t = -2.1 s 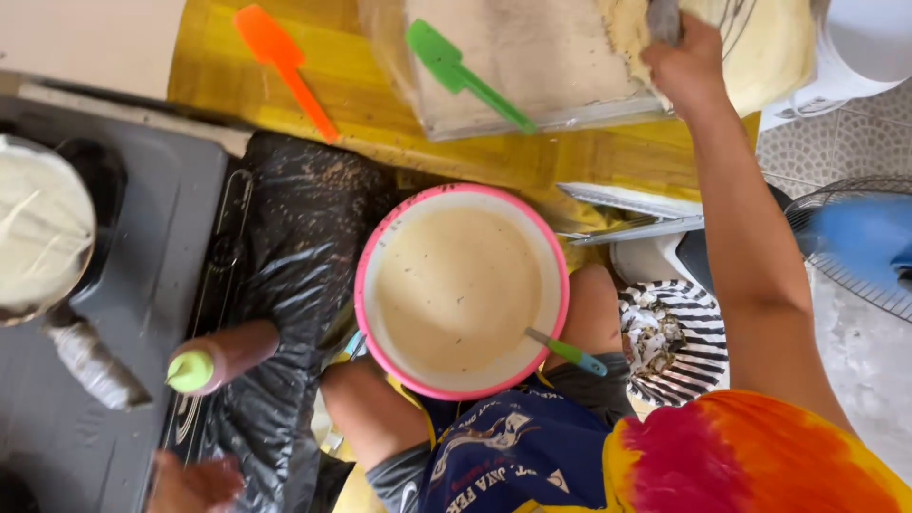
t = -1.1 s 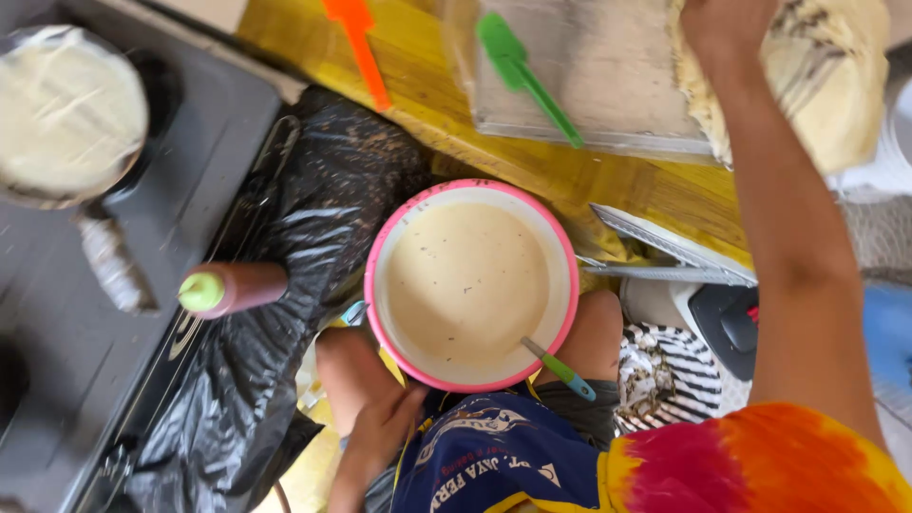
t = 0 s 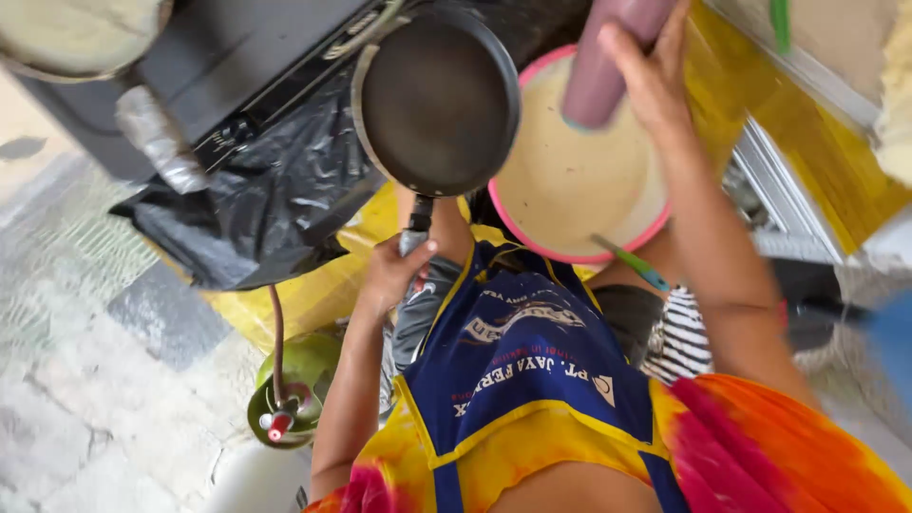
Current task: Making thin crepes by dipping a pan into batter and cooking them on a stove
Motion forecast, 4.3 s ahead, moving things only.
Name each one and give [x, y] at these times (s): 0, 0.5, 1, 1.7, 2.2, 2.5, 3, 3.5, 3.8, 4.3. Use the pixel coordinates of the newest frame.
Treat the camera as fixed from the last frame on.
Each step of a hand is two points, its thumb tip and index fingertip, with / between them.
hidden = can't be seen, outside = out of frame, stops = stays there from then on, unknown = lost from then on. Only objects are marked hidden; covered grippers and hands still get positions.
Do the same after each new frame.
black crepe pan with wrapped handle: [436, 103] [638, 198] [615, 163] [309, 54] [571, 132] [600, 127] [636, 107] [591, 102] [600, 79] [642, 170]
squeeze bottle of chocolate with green cap: [613, 54] [680, 271] [728, 225] outside stops
ladle with green handle: [624, 258] [624, 258] [624, 258] [641, 236] [654, 220] [732, 213] [715, 156] [726, 118] [700, 161] [699, 166]
left hand: [431, 246]/[425, 259] [558, 278]/[539, 287] [533, 261]/[521, 272] [388, 261]/[380, 256] [506, 219]/[478, 227] [517, 192]/[485, 188] [557, 157]/[540, 185] [525, 197]/[530, 218] [558, 196]/[554, 214] [574, 220]/[550, 232]
right hand: [600, 51]/outside [677, 280]/[700, 241] [696, 225]/[746, 180] [458, 72]/[500, 14] [677, 233]/[675, 238] [788, 247]/[789, 237] [763, 228]/[777, 195] [764, 197]/[783, 162] [761, 238]/[759, 205] [724, 241]/[742, 212]

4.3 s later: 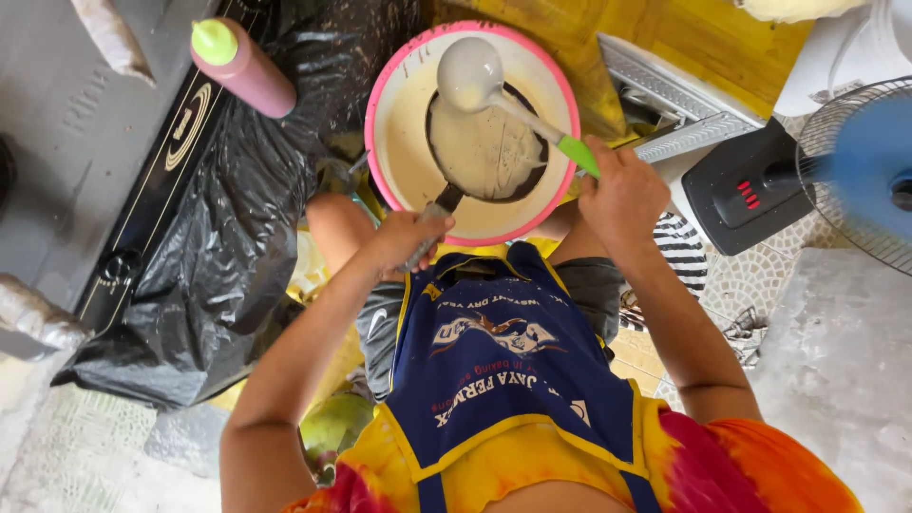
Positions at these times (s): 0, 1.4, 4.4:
black crepe pan with wrapped handle: [487, 143] [451, 148] [36, 387]
ladle with green handle: [527, 117] [527, 215] [557, 252]
left hand: [448, 218]/[437, 237] [394, 235]/[388, 240] [261, 305]/[279, 322]
right hand: [592, 172]/[592, 139] [560, 216]/[573, 222] outside

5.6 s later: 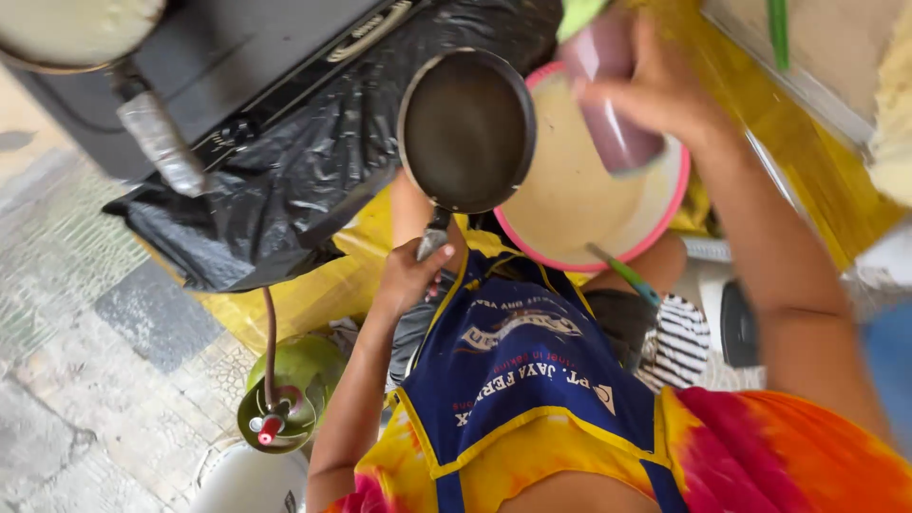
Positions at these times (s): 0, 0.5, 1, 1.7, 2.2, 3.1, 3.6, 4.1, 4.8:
black crepe pan with wrapped handle: [466, 131] [610, 190] [538, 113] [520, 119] [578, 156] [581, 122] [576, 117] [628, 191] [666, 187]
squeeze bottle of chocolate with green cap: [610, 88] [668, 268] [688, 123] [423, 31] stops
ladle with green handle: [620, 271] [620, 271] [620, 271] [661, 249] [698, 229] [698, 172] [691, 192] [680, 200] [736, 190]
left hand: [446, 250]/[438, 265] [549, 275]/[531, 288] [489, 257]/[483, 253] [466, 278]/[456, 269] [495, 229]/[461, 230] [508, 179]/[495, 204] [527, 224]/[528, 239] [557, 224]/[536, 244] [560, 266]/[547, 276]
right hand: [587, 93]/[616, 39] [645, 285]/[670, 241] [667, 121]/[715, 81] [567, 236]/[583, 202] [729, 252]/[728, 251] [728, 236]/[740, 210] [733, 266]/[736, 234] [698, 266]/[719, 243] [731, 267]/[758, 244]

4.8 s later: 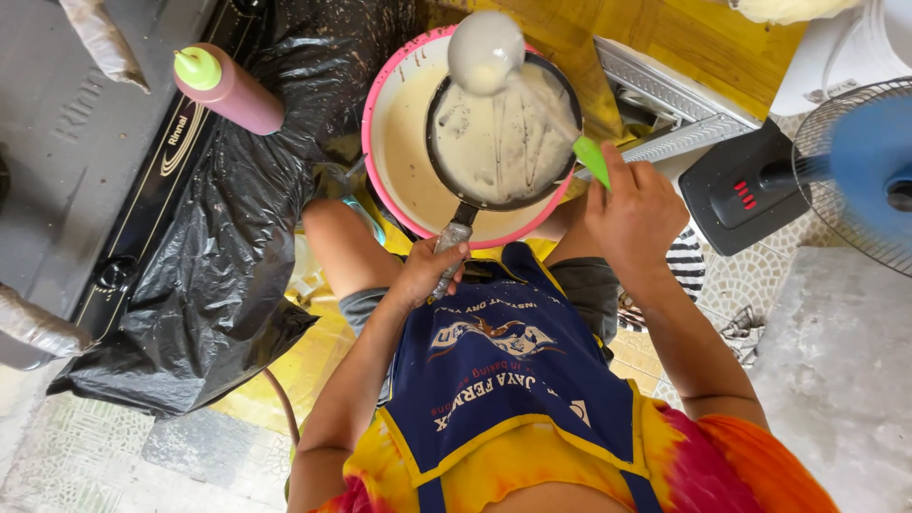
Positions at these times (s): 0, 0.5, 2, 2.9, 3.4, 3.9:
black crepe pan with wrapped handle: [104, 43] [104, 43] outside outside outside hidden
black crepe pan with wrapped handle: [503, 131] [446, 126] [380, 11] outside outside outside
ladle with green handle: [544, 108] [563, 133] hidden [554, 219] stops
left hand: [464, 244]/[461, 257] [408, 227]/[385, 232] [383, 185]/[387, 185] outside unknown
right hand: [599, 176]/[605, 145] [604, 180]/[613, 159] outside [710, 14]/outside outside outside

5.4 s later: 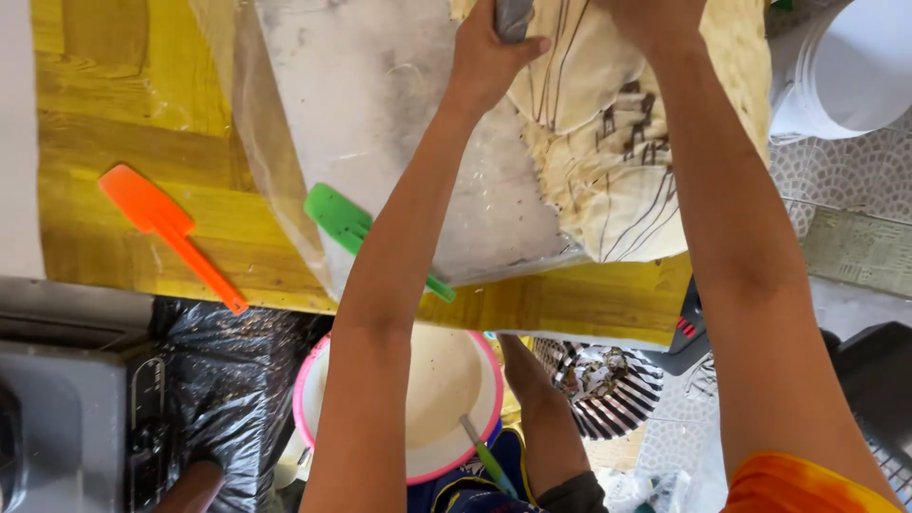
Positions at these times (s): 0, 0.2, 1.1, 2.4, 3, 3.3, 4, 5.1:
black crepe pan with wrapped handle: [513, 14] [532, 9] [484, 8] outside outside outside outside [359, 486]
squeeze bottle of chocolate with green cap: [192, 489] [192, 489] [192, 489] [164, 503] [425, 440] [481, 447] outside outside
ladle with green handle: [486, 456] [486, 456] [486, 456] [486, 456] [486, 456] [486, 456] [486, 456] [490, 497]
left hand: [545, 46]/[520, 6] [544, 20]/[530, 3] [508, 21]/outside outside outside outside outside outside

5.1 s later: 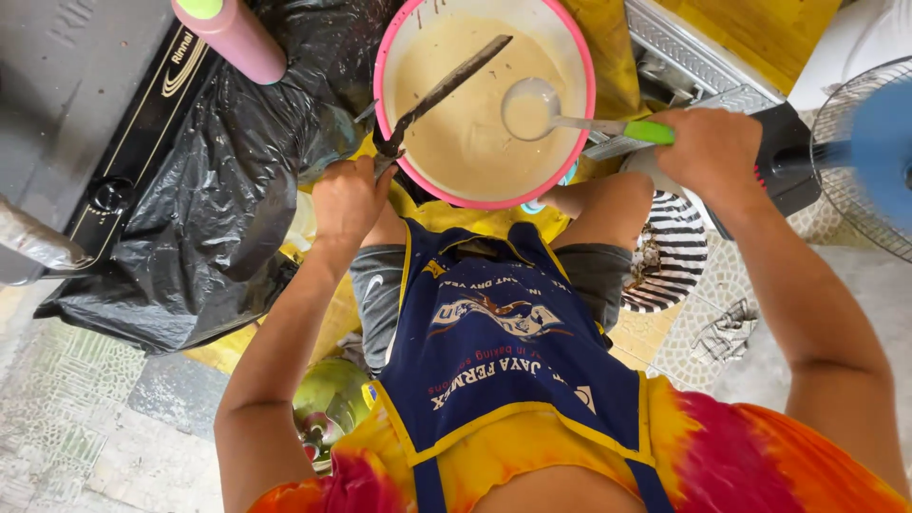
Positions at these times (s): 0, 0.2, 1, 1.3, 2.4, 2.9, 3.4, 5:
black crepe pan with wrapped handle: [36, 239] [36, 239] [36, 239] [36, 239] [36, 239] [36, 239] [36, 239] outside
black crepe pan with wrapped handle: [459, 78] [443, 73] [414, 51] [505, 64] [489, 67] [437, 102] [384, 83] outside
ladle with green handle: [587, 124] [549, 109] [511, 72] [531, 97] [575, 130] [511, 178] hidden [551, 165]
left hand: [392, 171]/[363, 176] [399, 159]/[392, 188] [430, 181]/[441, 195] [455, 144]/[463, 175] [402, 159]/[386, 173] [376, 185]/[383, 187] [370, 179]/[372, 181] unknown
right hand: [671, 148]/[658, 117] [633, 149]/[626, 111] [604, 125]/[586, 90] [602, 149]/[597, 116] [615, 173]/[625, 157] [529, 180]/[538, 173] [422, 199]/[417, 173] outside

